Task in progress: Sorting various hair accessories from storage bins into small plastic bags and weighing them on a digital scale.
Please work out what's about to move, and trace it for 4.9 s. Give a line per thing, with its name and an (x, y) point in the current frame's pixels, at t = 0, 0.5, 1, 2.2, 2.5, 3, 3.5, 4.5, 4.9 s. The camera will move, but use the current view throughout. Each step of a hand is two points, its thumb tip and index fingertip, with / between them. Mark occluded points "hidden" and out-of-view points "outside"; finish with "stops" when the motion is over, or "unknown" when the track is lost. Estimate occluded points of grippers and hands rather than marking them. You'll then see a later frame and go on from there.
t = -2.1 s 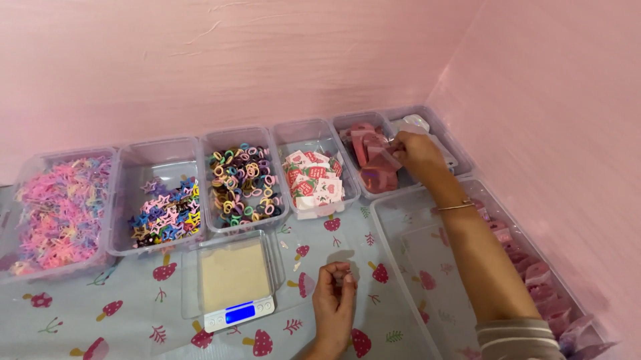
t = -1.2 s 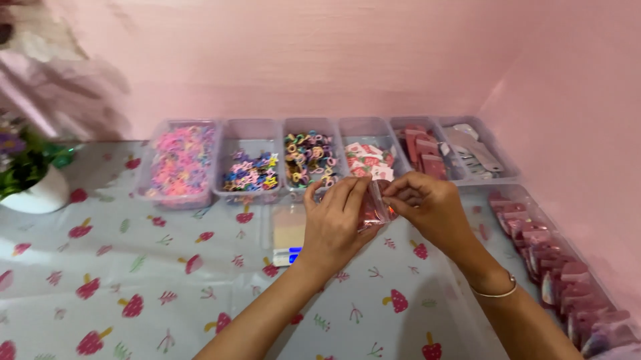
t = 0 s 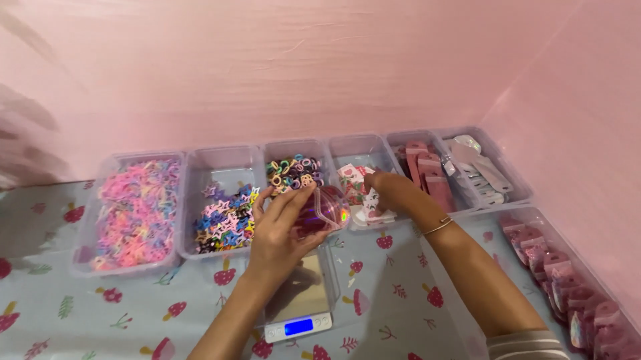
pink holographic zip bag: (320, 211) (320, 182) (318, 191) (326, 203) (327, 205) (326, 204) stops
left hand: (331, 230)/(312, 187) (332, 202)/(311, 151) (334, 206)/(305, 155) (344, 225)/(309, 164) (345, 223)/(311, 166) (345, 226)/(309, 165) (346, 224)/(310, 164) (340, 222)/(303, 165) (341, 223)/(302, 163)
right hand: (377, 216)/(368, 195) (382, 176)/(381, 164) (367, 228)/(345, 194) (359, 190)/(363, 186) (349, 207)/(345, 198) (362, 178)/(366, 187) (375, 224)/(353, 187) (392, 167)/(382, 167) (375, 173)/(372, 174)

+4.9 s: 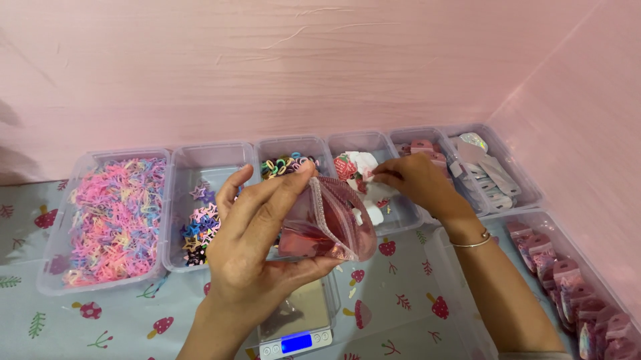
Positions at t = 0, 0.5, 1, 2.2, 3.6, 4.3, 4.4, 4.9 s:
left hand: (348, 245)/(303, 177) (342, 247)/(301, 172) (338, 244)/(298, 169) (339, 247)/(296, 170) stops
right hand: (379, 175)/(374, 175) (360, 208)/(339, 156) (367, 188)/(354, 160) (377, 158)/(369, 136) (381, 159)/(374, 158) (380, 165)/(374, 170) (372, 174)/(374, 168) (374, 157)/(366, 161)

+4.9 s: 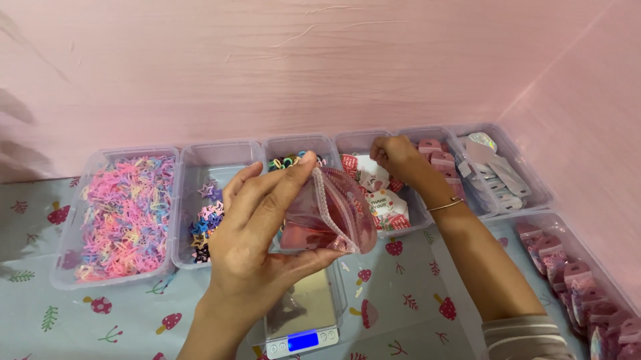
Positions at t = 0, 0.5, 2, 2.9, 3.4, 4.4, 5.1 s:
pink holographic zip bag: (329, 212) (329, 213) (336, 211) (224, 355) outside (239, 359) (237, 359)
white floral thank-you card: (381, 204) (381, 204) (398, 195) hidden hidden hidden hidden
left hand: (348, 244)/(304, 168) (348, 244)/(305, 169) (356, 245)/(326, 164) outside/(214, 328) outside/(183, 335) outside/(221, 348) outside/(219, 345)
right hand: (382, 157)/(374, 161) (371, 203)/(373, 201) (405, 176)/(393, 169) (256, 334)/(252, 299) (238, 343)/(243, 332) (251, 351)/(250, 339) (263, 336)/(260, 335)

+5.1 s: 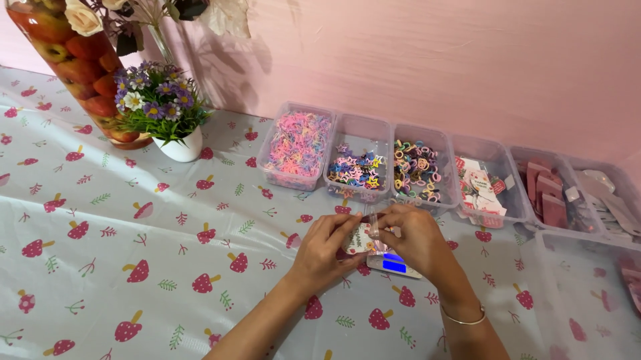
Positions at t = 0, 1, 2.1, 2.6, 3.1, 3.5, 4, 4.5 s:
pink holographic zip bag: (361, 238) (361, 238) (325, 200) (287, 199) (277, 195) stops
white floral thank-you card: (358, 239) (356, 239) (317, 202) (281, 203) (272, 197) stops
left hand: (367, 250)/(361, 215) (367, 252)/(358, 215) (324, 214)/(311, 183) (297, 210)/(269, 184) (284, 204)/(258, 181) stops
right hand: (377, 235)/(375, 233) (373, 238)/(373, 235) (370, 187)/(366, 182) (309, 131)/(302, 126) (277, 141)/(280, 123) (297, 142)/(292, 138) (302, 156)/(283, 155) (291, 129)/(287, 127)

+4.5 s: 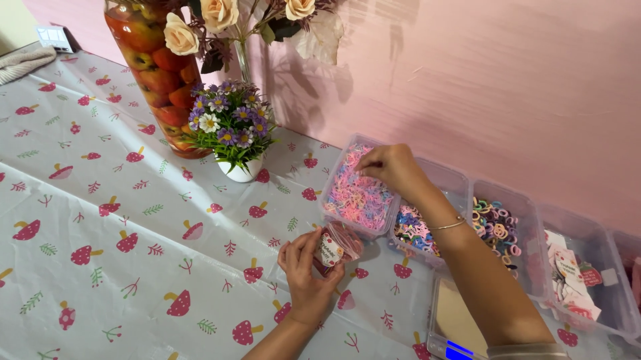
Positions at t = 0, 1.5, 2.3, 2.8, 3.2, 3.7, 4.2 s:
bunch of pastel rubber bands: (359, 175) (470, 316) (471, 319) (471, 319) (461, 316) (459, 312) (454, 311)
right hand: (359, 173)/(355, 169) (471, 311)/(468, 300) (506, 316)/(497, 299) (508, 317)/(501, 304) (464, 321)/(461, 314) stops

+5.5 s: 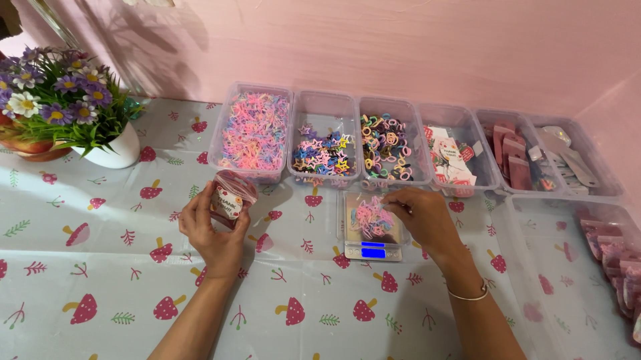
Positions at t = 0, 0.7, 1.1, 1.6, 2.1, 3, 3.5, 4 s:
pink holographic zip bag: (231, 197) (231, 198) (232, 199) (238, 201) (247, 204) (366, 234) (366, 240) (366, 243)
white floral thank-you card: (228, 203) (228, 203) (229, 205) (233, 204) (242, 208) (313, 230) (358, 243) (359, 243)
left hand: (245, 207)/(209, 184) (245, 207)/(209, 185) (245, 207)/(209, 186) (250, 211)/(212, 186) (258, 211)/(227, 188) (363, 240)/(366, 221) (365, 253)/(359, 224) (365, 257)/(354, 224)
right hand: (388, 206)/(384, 202) (390, 205)/(384, 199) (391, 197)/(384, 189) (273, 139)/(270, 131) (279, 176)/(273, 169) (374, 233)/(372, 231) (363, 241)/(361, 237) (372, 248)/(368, 247)

